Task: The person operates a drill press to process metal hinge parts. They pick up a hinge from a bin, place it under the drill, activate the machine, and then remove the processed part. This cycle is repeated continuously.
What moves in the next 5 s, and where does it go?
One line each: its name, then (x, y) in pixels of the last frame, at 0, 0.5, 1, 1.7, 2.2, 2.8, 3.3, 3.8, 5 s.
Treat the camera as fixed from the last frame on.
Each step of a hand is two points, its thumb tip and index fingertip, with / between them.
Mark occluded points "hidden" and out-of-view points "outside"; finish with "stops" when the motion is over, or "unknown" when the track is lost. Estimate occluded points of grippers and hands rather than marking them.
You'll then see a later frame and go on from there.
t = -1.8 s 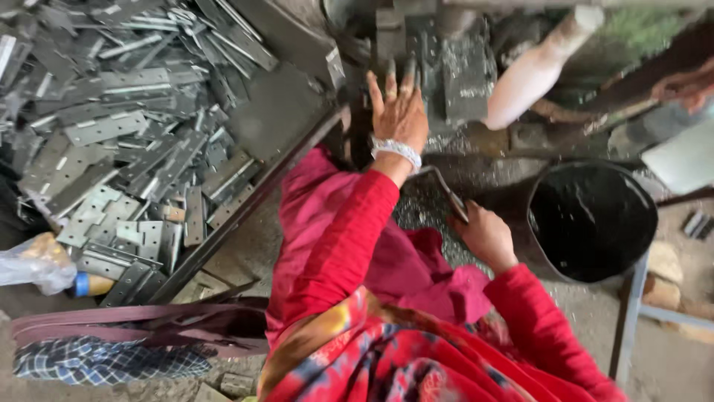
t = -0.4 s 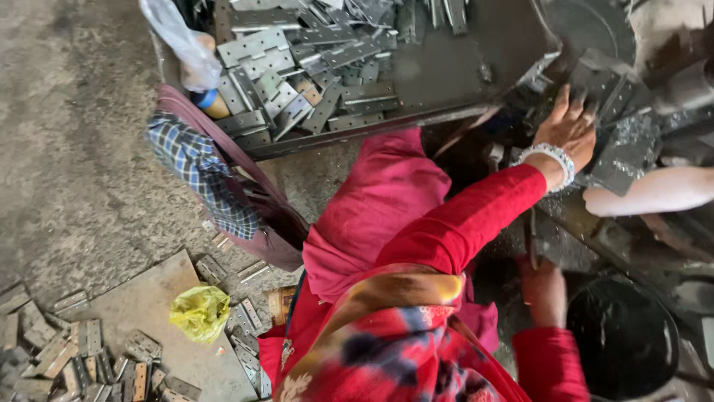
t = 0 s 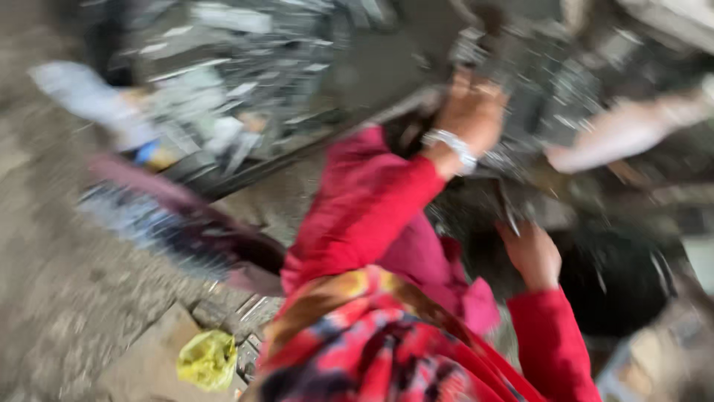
bent metal lever handle: (508, 210) (508, 198) (514, 206) (537, 183) (527, 182) (531, 187) (543, 190) (530, 195) (519, 218)
steel hinge: hidden hidden hidden (369, 87) (369, 87) (412, 74) (548, 113) (552, 82) (558, 75)
left hand: (494, 106)/(498, 99) (515, 94)/(513, 78) (479, 110)/(494, 84) (322, 63)/(317, 47) (319, 66)/(316, 67) (392, 83)/(397, 69) (531, 133)/(532, 108) (531, 126)/(522, 108) (530, 117)/(526, 104)
right hand: (498, 220)/(517, 222) (504, 216)/(522, 217) (513, 213)/(535, 215) (569, 200)/(571, 205) (564, 198)/(565, 201) (561, 195)/(563, 201) (564, 196)/(569, 204) (527, 219)/(551, 223) (513, 225)/(528, 238)

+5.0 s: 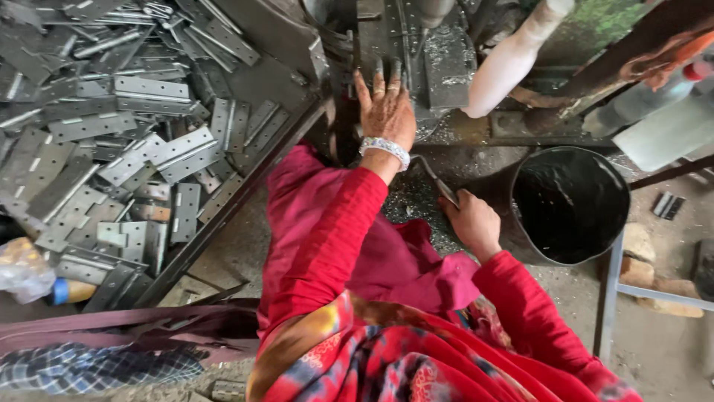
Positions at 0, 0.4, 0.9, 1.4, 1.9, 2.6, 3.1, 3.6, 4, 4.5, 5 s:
bent metal lever handle: (444, 189) (441, 194) (441, 184) (432, 166) (436, 165) (444, 196) (445, 184) (442, 192) (445, 187) (444, 194) (441, 188)
steel hinge: (402, 56) (401, 51) (405, 29) (424, 115) (410, 114) (412, 81) (406, 59) (407, 67) (405, 57) (410, 53) (403, 39)
left hand: (404, 99)/(398, 87) (402, 88)/(396, 70) (405, 71)/(399, 58) (419, 124)/(423, 107) (418, 137)/(402, 117) (421, 101)/(403, 84) (409, 98)/(398, 81) (407, 106)/(402, 95) (407, 92)/(400, 78) (407, 102)/(400, 88) (413, 84)/(409, 69)
right hand: (441, 198)/(461, 203) (435, 204)/(454, 208) (439, 202)/(461, 202) (447, 169)/(466, 164) (447, 171)/(466, 167) (437, 210)/(454, 212) (438, 202)/(456, 200) (440, 202)/(458, 206) stops

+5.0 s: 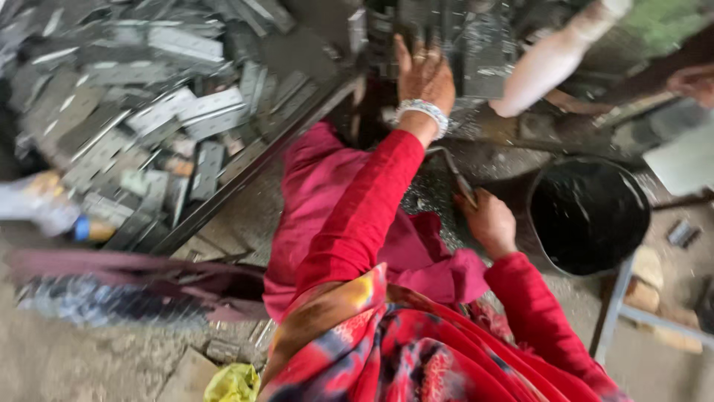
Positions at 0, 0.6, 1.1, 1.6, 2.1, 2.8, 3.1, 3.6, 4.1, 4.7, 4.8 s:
bent metal lever handle: (462, 183) (454, 157) (456, 159) (458, 159) (461, 163) (459, 164) (460, 161) (462, 169) (464, 174) (459, 184) (466, 181)
steel hinge: hidden hidden hidden hidden (278, 71) (291, 84) (350, 55) (444, 87) (438, 61) (433, 53) (441, 55)
left hand: (445, 73)/(442, 57) (266, 95)/(246, 78) (304, 99)/(268, 79) (311, 93)/(289, 73) (292, 84)/(278, 67) (280, 97)/(276, 80) (344, 92)/(347, 59) (457, 114)/(449, 85) (450, 90)/(430, 72) (443, 90)/(427, 65) (440, 88)/(430, 68)
right hand: (459, 199)/(477, 206) (471, 155)/(486, 157) (473, 158)/(489, 160) (474, 160)/(489, 162) (474, 165)/(491, 163) (470, 168)/(488, 168) (470, 170)/(486, 167) (467, 175)/(485, 168) (460, 191)/(481, 184) (459, 191)/(476, 191) (457, 194)/(476, 196)

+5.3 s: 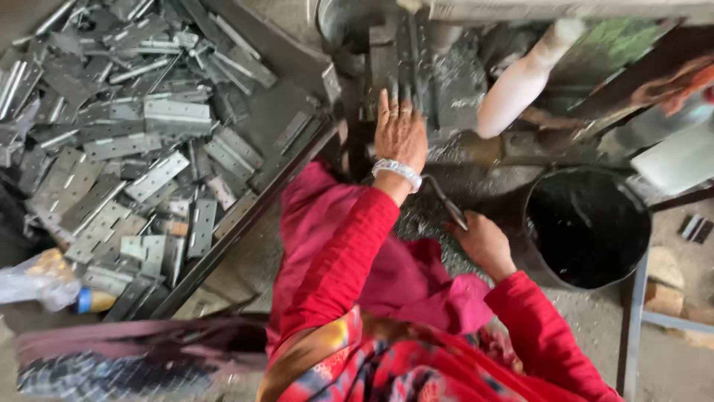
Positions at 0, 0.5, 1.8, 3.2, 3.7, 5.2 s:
bent metal lever handle: (451, 208) (450, 210) (442, 185) (451, 195) (452, 199) (431, 218)
steel hinge: (413, 84) (413, 84) (417, 125) (421, 93) (416, 102) (385, 86)
left hand: (416, 123)/(408, 106) (415, 117)/(410, 107) (417, 150)/(409, 130) (426, 129)/(415, 118) (421, 137)/(412, 127) (389, 116)/(385, 101)
right hand: (447, 222)/(465, 223) (451, 222)/(469, 220) (452, 187)/(472, 181) (455, 217)/(478, 222) (452, 217)/(473, 221) (430, 227)/(447, 233)

